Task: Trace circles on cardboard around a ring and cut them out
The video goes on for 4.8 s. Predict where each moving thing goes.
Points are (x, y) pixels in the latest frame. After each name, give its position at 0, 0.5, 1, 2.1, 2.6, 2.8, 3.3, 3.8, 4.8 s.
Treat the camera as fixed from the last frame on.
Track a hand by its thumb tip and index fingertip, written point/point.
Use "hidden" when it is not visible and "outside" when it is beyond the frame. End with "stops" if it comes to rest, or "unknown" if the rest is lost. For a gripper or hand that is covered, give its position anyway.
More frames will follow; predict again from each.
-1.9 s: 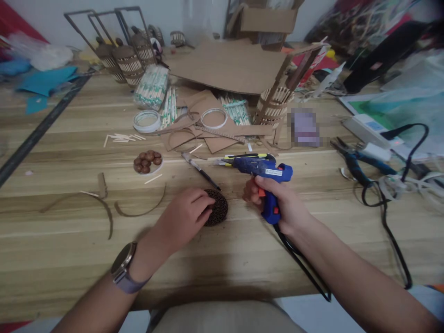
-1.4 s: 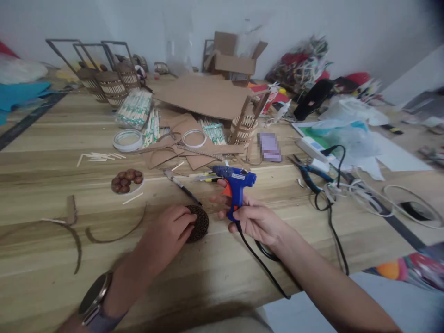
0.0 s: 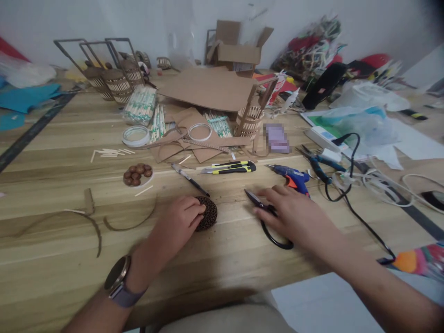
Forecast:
blue hot glue gun: (293, 178) (293, 178) (293, 178) (293, 178) (293, 178) (293, 178) (298, 179) (270, 194) (263, 208)
round coiled cardboard lid with knob: (205, 213) (205, 214) (206, 213) (211, 210) (212, 214) (210, 214) (205, 212) (198, 206) (201, 209)
black scissors: (271, 216) (274, 227) (276, 205) stops
left hand: (198, 211)/(206, 214) (198, 211)/(206, 213) (201, 212)/(206, 212) (213, 221)/(214, 185) (219, 226)/(216, 187) (218, 226)/(211, 186) (210, 222)/(209, 186) (206, 217)/(211, 193) (209, 220)/(214, 197)
right hand: (259, 206)/(260, 197) (252, 201)/(250, 193) (218, 221)/(212, 209) (225, 224)/(226, 194) (225, 228)/(224, 198) (229, 226)/(225, 199) (296, 188)/(306, 189) (266, 210)/(263, 213) (255, 229)/(255, 228)

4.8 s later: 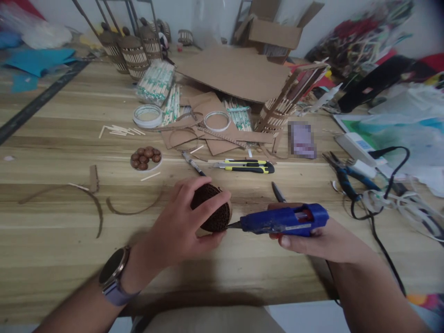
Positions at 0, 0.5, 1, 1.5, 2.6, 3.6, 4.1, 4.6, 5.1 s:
blue hot glue gun: (288, 221) (289, 223) (288, 223) (289, 224) (302, 229) (340, 194) (338, 190) stops
left hand: (218, 221)/(229, 197) (220, 225)/(230, 199) (222, 228)/(231, 200) (222, 230)/(230, 200) (215, 231)/(232, 203) (211, 219)/(225, 196) (211, 217)/(224, 194) (209, 213)/(220, 188) (209, 215)/(214, 173)
right hand: (272, 242)/(271, 240) (272, 244)/(282, 240) (272, 243)/(279, 241) (270, 244)/(269, 241) (292, 256)/(278, 250) (335, 195)/(329, 195) (288, 208)/(273, 198) (301, 173)/(295, 194) (238, 188)/(228, 187)

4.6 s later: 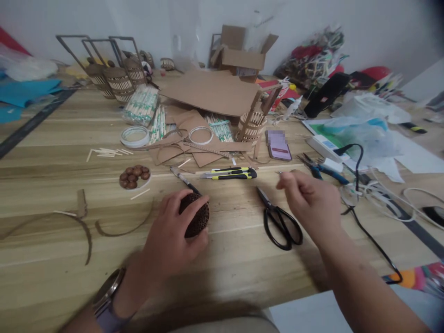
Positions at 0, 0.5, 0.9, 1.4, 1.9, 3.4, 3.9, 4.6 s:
round coiled cardboard lid with knob: (195, 215) (197, 216) (198, 217) (199, 217) (202, 210) (208, 211) stops
left hand: (198, 223)/(206, 198) (198, 225)/(197, 184) (199, 225)/(201, 188) (199, 226)/(201, 189) (212, 231)/(203, 189) (207, 213)/(208, 210) (208, 215)/(208, 214) (207, 211)/(209, 210)
right hand: (272, 176)/(272, 194) (221, 196)/(213, 195) (207, 210)/(213, 227) (209, 212)/(213, 229) (213, 202)/(219, 220) (212, 208)/(209, 215) (209, 214)/(211, 220) (210, 211)/(210, 219)

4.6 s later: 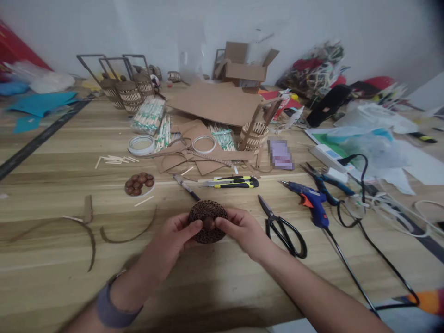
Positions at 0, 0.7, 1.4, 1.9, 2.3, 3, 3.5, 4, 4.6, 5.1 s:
left hand: (208, 221)/(210, 220) (204, 217)/(208, 220) (208, 227)/(208, 226) (207, 225)/(209, 226) (201, 214)/(203, 210) (204, 222)/(204, 216) (207, 221)/(206, 218) (209, 225)/(205, 213) (205, 217)/(206, 217) (207, 219)/(207, 220)

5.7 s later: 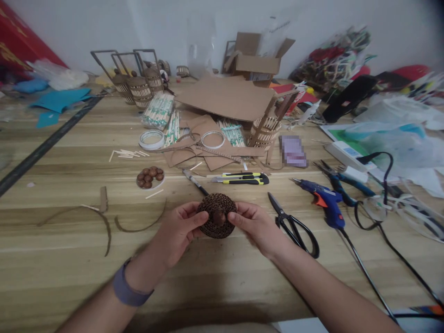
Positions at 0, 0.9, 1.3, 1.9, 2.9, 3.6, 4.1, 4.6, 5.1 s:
round coiled cardboard lid with knob: (218, 216) (218, 219) (218, 219) (210, 209) (213, 213) (206, 202) (201, 197) (199, 201) (203, 207)
left hand: (215, 213)/(213, 209) (216, 211)/(216, 213) (217, 212)/(218, 214) (210, 204)/(209, 207) (212, 208)/(206, 212) (203, 197)/(202, 203) (201, 196)/(200, 197) (198, 200)/(195, 197) (201, 206)/(196, 201)
right hand: (226, 214)/(220, 218) (224, 219)/(217, 219) (226, 212)/(220, 220) (223, 216)/(220, 217) (296, 149)/(304, 147) (280, 145)/(299, 139) (208, 191)/(208, 203) (204, 201)/(203, 201) (205, 211)/(203, 209)

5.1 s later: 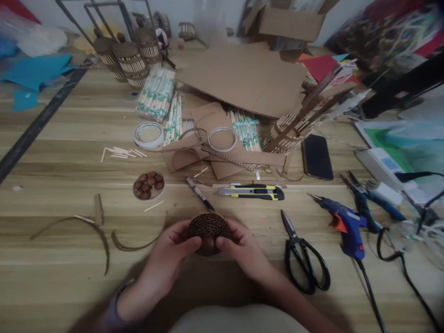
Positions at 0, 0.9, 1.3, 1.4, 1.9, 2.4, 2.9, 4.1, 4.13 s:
round coiled cardboard lid with knob: (209, 234) (208, 235) (216, 243) (218, 240) (263, 228) (294, 210) (324, 251) (236, 269) (235, 267)
cardboard and stick basket with tall handle: (286, 133) (286, 133) (286, 133) (286, 133) (286, 133) (286, 133) (307, 127) (226, 245) (225, 244)
left hand: (208, 238)/(201, 225) (206, 243)/(203, 221) (216, 249)/(211, 230) (220, 248)/(213, 229) (268, 231)/(258, 219) (319, 102)/(310, 92) (373, 44)/(357, 71) outside/(230, 288) outside/(227, 285)
right hand: (212, 239)/(209, 232) (216, 237)/(211, 224) (230, 237)/(223, 232) (233, 233)/(226, 222) (263, 229)/(265, 224) (310, 213)/(306, 213) (348, 252)/(338, 249) (252, 276)/(246, 256) (251, 271)/(246, 253)

